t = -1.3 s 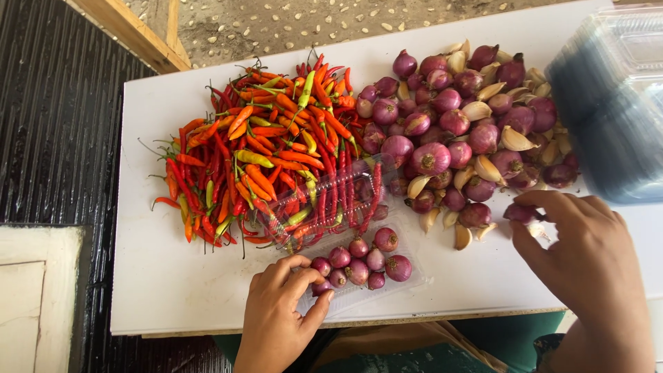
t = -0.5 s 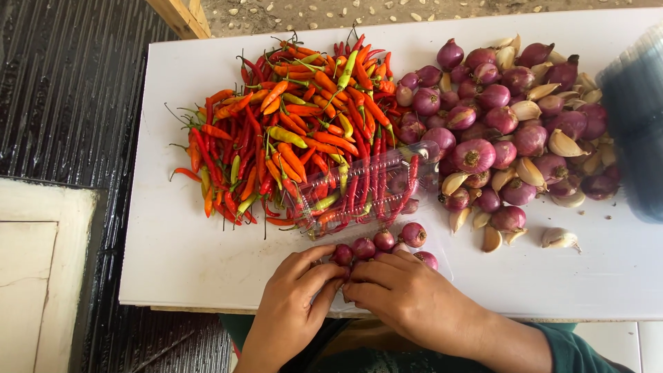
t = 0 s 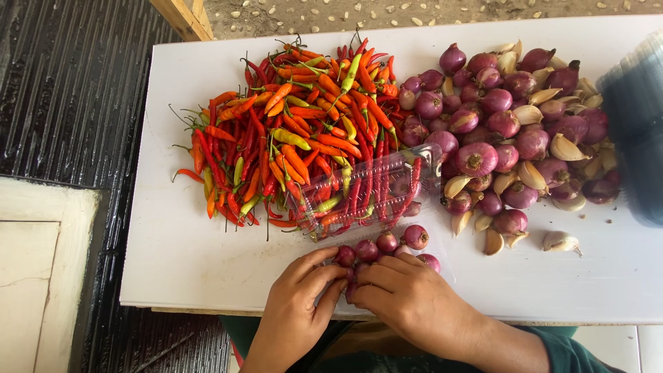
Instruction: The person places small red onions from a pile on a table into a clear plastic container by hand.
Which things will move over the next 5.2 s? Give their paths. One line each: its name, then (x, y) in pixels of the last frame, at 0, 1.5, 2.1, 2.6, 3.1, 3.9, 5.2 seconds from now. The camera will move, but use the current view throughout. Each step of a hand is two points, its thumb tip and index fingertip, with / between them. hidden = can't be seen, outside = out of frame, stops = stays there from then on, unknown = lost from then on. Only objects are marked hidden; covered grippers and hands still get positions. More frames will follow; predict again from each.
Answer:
clear plastic clamshell container: (377, 249) (364, 246) (374, 249) stops
small red onion: (353, 293) (363, 295) (475, 257) (535, 214) hidden hidden hidden
large red onion: (477, 160) (477, 160) (477, 160) (477, 160) (477, 160) (564, 118) (544, 113)
left hand: (341, 279)/(346, 271) (358, 312)/(340, 267) (353, 289)/(346, 271) (354, 289)/(347, 271) (350, 290)/(346, 276) (351, 290)/(345, 274) (331, 271)/(317, 254)
right hand: (360, 298)/(354, 295) (367, 299)/(373, 284) (481, 264)/(475, 252) (541, 232)/(555, 210) (546, 187)/(552, 171) (550, 142)/(588, 101) (439, 193)/(447, 183)

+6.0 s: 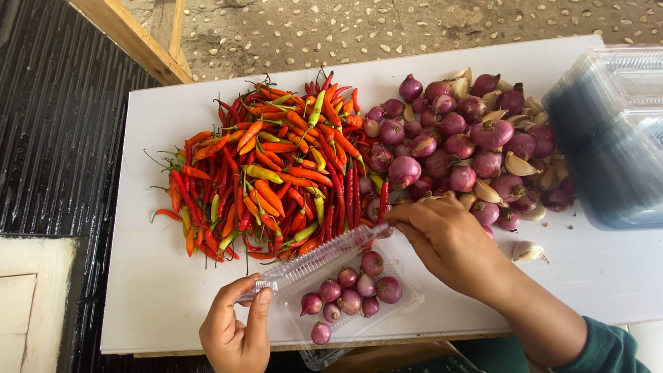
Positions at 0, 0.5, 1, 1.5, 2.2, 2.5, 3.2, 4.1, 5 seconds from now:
clear plastic clamshell container: (344, 288) (334, 289) (326, 288) (328, 287) (336, 287) (335, 286) (334, 288) (339, 295) (334, 308)
left hand: (263, 293)/(253, 280) (293, 313)/(215, 278) (332, 336)/(313, 324) (330, 333)/(324, 325) (340, 336)/(326, 327) (323, 326)/(312, 319) (321, 323)/(310, 318) (226, 364)/(217, 319) (290, 339)/(266, 291)
right hand: (396, 226)/(385, 215) (390, 232)/(394, 237) (361, 325)/(354, 311) (344, 334)/(339, 330) (417, 222)/(400, 212) (394, 224)/(374, 209) (382, 189)/(366, 165) (409, 263)/(392, 257) (398, 299)/(400, 290)

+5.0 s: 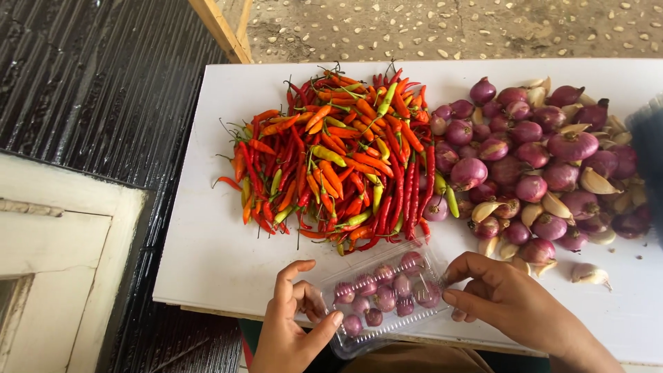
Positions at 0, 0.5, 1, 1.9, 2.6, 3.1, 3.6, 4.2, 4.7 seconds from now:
clear plastic clamshell container: (381, 294) (299, 295) (200, 277) (163, 241) (160, 241) (166, 235) stops
small dark red onion: (374, 317) (291, 317) (192, 304) (168, 259) (165, 260) (176, 254) (175, 251) stops
left hand: (338, 315)/(317, 266) (254, 313)/(222, 272) (155, 308)/(140, 296) (183, 284)/(123, 276) (163, 302)/(100, 296) (165, 295)/(121, 292) (163, 294)/(116, 286) (185, 286)/(103, 281) (191, 283)/(109, 279)
right hand: (446, 297)/(448, 289) (364, 287)/(360, 271) (245, 293)/(240, 228) (190, 275)/(184, 221) (198, 274)/(187, 216) (205, 265)/(191, 230) (206, 261)/(188, 222) (208, 280)/(192, 229) (204, 278)/(193, 219)

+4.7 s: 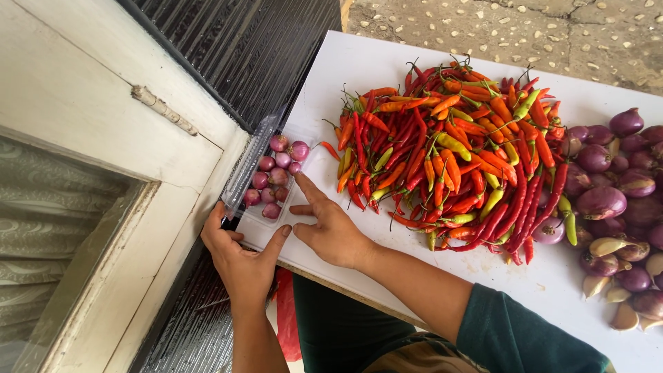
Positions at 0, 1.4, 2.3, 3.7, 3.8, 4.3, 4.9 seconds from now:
clear plastic clamshell container: (269, 176) (580, 182) stops
left hand: (288, 230)/(220, 204) outside outside outside outside outside outside
right hand: (298, 229)/(298, 171) outside outside outside outside outside outside

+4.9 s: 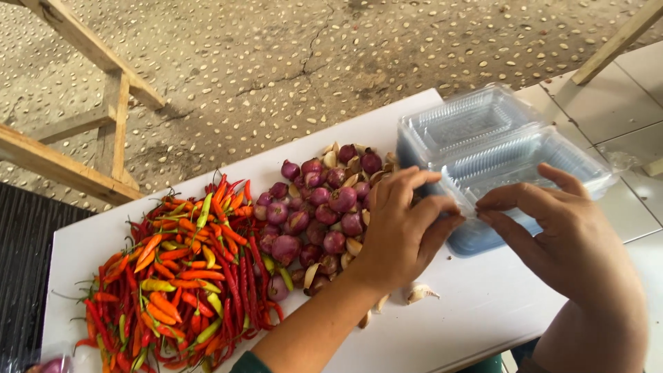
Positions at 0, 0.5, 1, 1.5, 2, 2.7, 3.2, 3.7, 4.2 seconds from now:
clear plastic clamshell container: (499, 145) (503, 146) (500, 146) (500, 141) (489, 166) (275, 239) (239, 250) (241, 267) (230, 366)
left hand: (458, 219)/(451, 206) (472, 230)/(471, 216) (471, 231)/(463, 221) (476, 235)/(470, 218) (451, 245)/(454, 179) (263, 257)/(267, 217) (239, 270)/(249, 234) (211, 298)/(229, 250) (175, 363)/(224, 264)
right hand: (490, 220)/(487, 211) (486, 230)/(483, 219) (487, 214)/(493, 219) (535, 184)/(523, 185) (597, 234)/(578, 236) (366, 329)/(363, 300) (354, 253)/(356, 257) (350, 273)/(351, 248) (323, 299)/(313, 300)

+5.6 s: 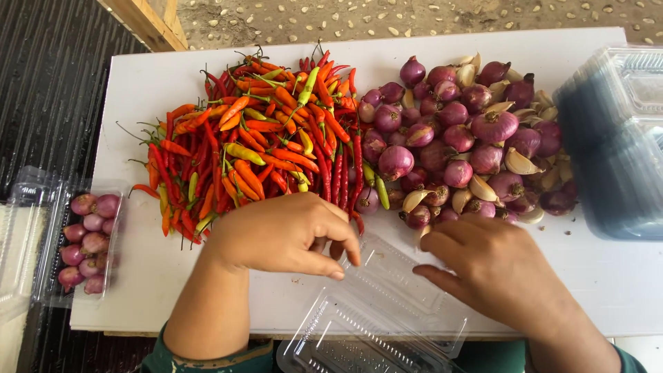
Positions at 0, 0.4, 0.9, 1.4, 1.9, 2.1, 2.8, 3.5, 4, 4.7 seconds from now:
clear plastic clamshell container: (378, 311) (396, 295) stops
large red onion: (494, 125) (494, 125) (494, 125) (494, 125) (505, 128) (468, 181) (424, 219) (386, 251) stops
round red onion: (396, 162) (396, 162) (396, 162) (396, 162) (400, 170) (386, 206) hidden hidden (367, 252) (362, 255)
left hand: (343, 279)/(355, 269) (355, 246)/(351, 229) (361, 237)/(357, 221) (383, 175)/(416, 140) (401, 186)/(409, 161) (395, 217)/(403, 191) (359, 269)/(369, 252) (364, 272)/(366, 241) (368, 261)/(365, 237) (359, 269)/(358, 237)
right hand: (415, 267)/(429, 250) (408, 234)/(411, 248) (421, 189)/(411, 188) (472, 143)/(480, 110) (492, 149)/(478, 119) (467, 197)/(472, 168) (387, 263)/(400, 263) (389, 257)/(389, 259) (388, 259)/(387, 263) (381, 268)/(394, 251)

